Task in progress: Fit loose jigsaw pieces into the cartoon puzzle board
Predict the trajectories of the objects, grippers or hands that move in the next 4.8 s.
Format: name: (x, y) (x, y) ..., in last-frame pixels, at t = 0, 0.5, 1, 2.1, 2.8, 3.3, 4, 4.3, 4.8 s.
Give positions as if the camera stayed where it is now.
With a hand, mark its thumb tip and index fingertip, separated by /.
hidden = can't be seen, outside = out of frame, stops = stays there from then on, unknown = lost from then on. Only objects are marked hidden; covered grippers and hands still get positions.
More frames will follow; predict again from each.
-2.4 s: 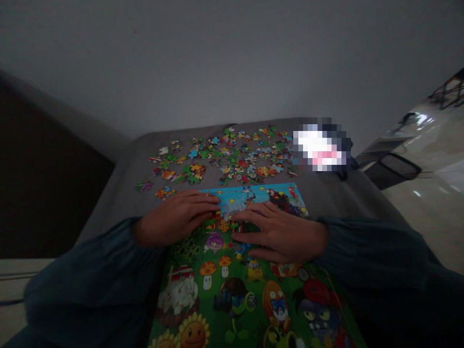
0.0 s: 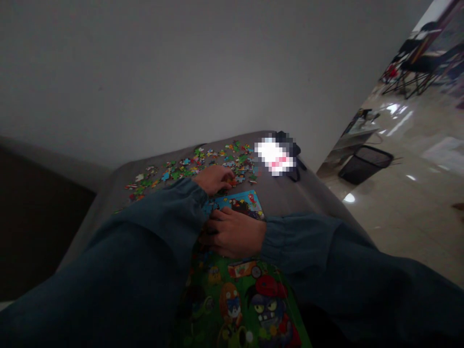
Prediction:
orange sunflower-face jigsaw piece: (231, 182) (169, 165) (140, 194) (139, 203) (188, 187) (188, 208) (189, 248) (189, 248) (192, 252)
yellow petal jigsaw piece: hidden hidden hidden (234, 188) (235, 181) (226, 194) (211, 217) hidden hidden
left hand: (231, 187)/(233, 181) (177, 170)/(177, 170) (157, 191)/(158, 192) (143, 184)/(143, 197) (200, 190)/(193, 192) (205, 265)/(195, 269) (187, 234)/(193, 226) (182, 234)/(193, 226) (182, 236)/(190, 227)
right hand: (209, 249)/(201, 243) (208, 252)/(209, 249) (210, 245)/(202, 247) (234, 186)/(232, 185) (238, 180)/(232, 179) (228, 193)/(222, 195) (219, 221)/(210, 223) (210, 244)/(204, 245) (206, 276)/(194, 261)

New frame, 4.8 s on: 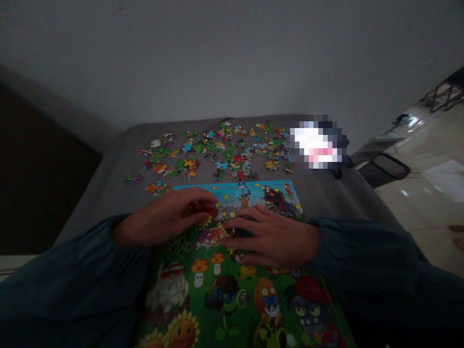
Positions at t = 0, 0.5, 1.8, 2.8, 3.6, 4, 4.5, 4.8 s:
orange sunflower-face jigsaw piece: (220, 235) (229, 231) (225, 216) (232, 222) (236, 231) stops
left hand: (212, 216)/(218, 207) (223, 238)/(228, 222) (218, 220)/(207, 217) (223, 230)/(228, 224) (223, 235)/(231, 234) (220, 229)/(238, 234) (234, 239)/(237, 230) (231, 241)/(237, 233)
right hand: (239, 265)/(222, 245) (246, 253)/(235, 244) (254, 244)/(251, 242) (256, 267)/(243, 236) (251, 263)/(251, 245) (249, 255)/(239, 244) (245, 279)/(250, 251) (246, 239)/(244, 229)

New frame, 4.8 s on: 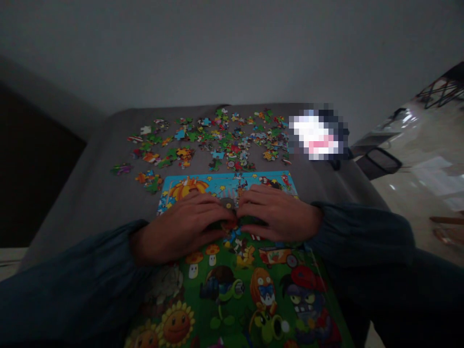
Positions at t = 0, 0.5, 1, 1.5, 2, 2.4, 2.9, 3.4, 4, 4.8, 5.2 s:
orange sunflower-face jigsaw piece: (231, 225) (230, 231) (230, 238) (230, 238) (230, 240) (226, 239) (223, 238) (223, 238) (228, 234) (235, 229) (233, 231)
yellow and blue jigsaw piece: (240, 246) (240, 243) (240, 240) (240, 239) (239, 240) (237, 238) (237, 238) (238, 235) (251, 226) (243, 233) (240, 240)
left hand: (226, 233)/(233, 224) (235, 263)/(249, 248) (220, 234)/(232, 234) (222, 234)/(232, 235) (223, 236)/(231, 234) (218, 231)/(226, 232) (208, 217)/(216, 211) (204, 216)/(209, 202) (237, 225)/(243, 220) (236, 237)/(231, 220) (223, 242)/(223, 223)
right hand: (243, 230)/(240, 220) (246, 229)/(240, 219) (251, 247)/(244, 235) (250, 244)/(243, 233) (247, 246)/(240, 234) (249, 246)/(241, 234) (249, 249)/(242, 235) (249, 244)/(244, 231) (257, 235)/(256, 223) (249, 242)/(248, 227) (252, 244)/(242, 233)

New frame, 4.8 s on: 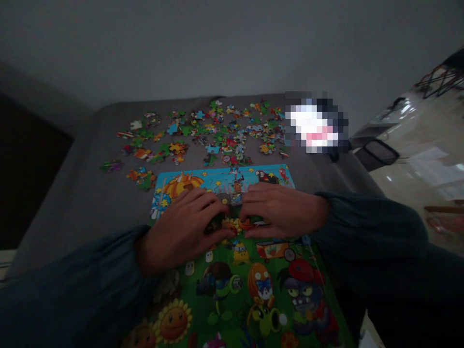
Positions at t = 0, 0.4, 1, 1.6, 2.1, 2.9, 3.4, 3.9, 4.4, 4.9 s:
yellow and blue jigsaw piece: (239, 229) (236, 236) (237, 238) (233, 236) (232, 237) hidden hidden (233, 231) stops
yellow petal jigsaw piece: hidden hidden hidden (220, 239) (220, 239) (225, 242) (220, 232) (214, 223) (217, 219) (215, 226)
left hand: (232, 234)/(227, 216) (219, 239)/(219, 219) (219, 242)/(219, 222) (218, 247)/(216, 230) (215, 249)/(212, 229) (228, 265)/(223, 238) (236, 250)/(233, 230) (228, 224)/(225, 211) (224, 230)/(219, 213) (229, 240)/(222, 212)
right hand: (245, 238)/(245, 223) (248, 240)/(239, 229) (250, 239)/(244, 233) (249, 229)/(241, 227) (257, 222)/(246, 208) (245, 232)/(240, 222) (242, 230)/(238, 225) (242, 230)/(229, 214) (236, 224)/(230, 211) (239, 235)/(229, 219)

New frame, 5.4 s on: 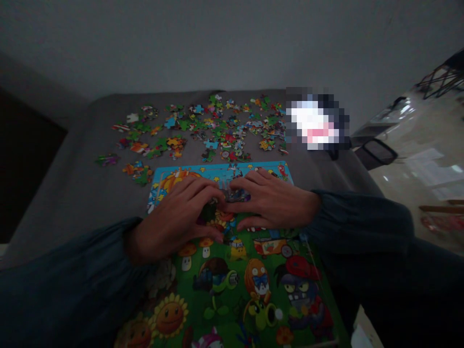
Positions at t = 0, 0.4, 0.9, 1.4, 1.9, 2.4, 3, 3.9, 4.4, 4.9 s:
orange sunflower-face jigsaw piece: (223, 217) (224, 215) (225, 212) (225, 212) (225, 212) (230, 216) (227, 215) (183, 289) (188, 282) (186, 289)
yellow petal jigsaw piece: (212, 223) (212, 224) (213, 223) (212, 224) (216, 226) (217, 228) (212, 224) (166, 299) (171, 293) (176, 299)
left hand: (227, 240)/(221, 204) (223, 238)/(220, 201) (225, 237)/(227, 196) (215, 230)/(221, 195) (216, 234)/(223, 209) (216, 236)/(225, 211) (199, 209)/(206, 193) (173, 247)/(169, 214) (162, 289)/(174, 237) (161, 295)/(192, 241)
right hand: (237, 233)/(222, 211) (239, 231)/(223, 204) (261, 217)/(254, 202) (253, 202)/(230, 194) (243, 208)/(242, 202) (238, 213)/(240, 204) (240, 218)/(233, 209) (223, 324)/(189, 292) (218, 298)/(194, 284) (220, 301)/(196, 292)

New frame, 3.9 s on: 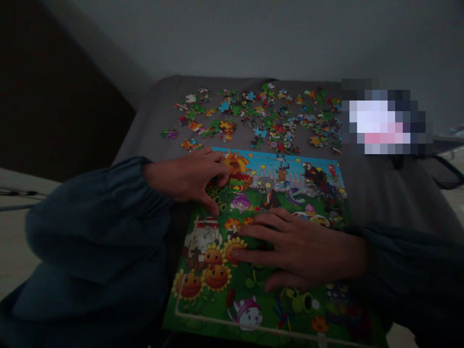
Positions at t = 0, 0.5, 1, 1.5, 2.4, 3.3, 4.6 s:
orange sunflower-face jigsaw piece: (235, 251) (239, 246) (238, 252) (228, 277) (226, 276) (227, 276) (231, 273)
yellow petal jigsaw piece: (215, 256) (220, 253) (222, 259) (217, 272) (211, 277) (211, 279) (216, 276)
left hand: (219, 216)/(217, 187) (212, 248)/(224, 207) (206, 253)/(237, 215) (212, 246)/(239, 212) (205, 243)/(234, 211) (208, 246)/(227, 209) (208, 250)/(225, 216)
right hand: (264, 290)/(234, 256) (259, 268)/(238, 251) (262, 271)/(239, 258) (261, 319)/(231, 288) (256, 315)/(228, 284) (257, 312)/(229, 282) (254, 304)/(233, 276)

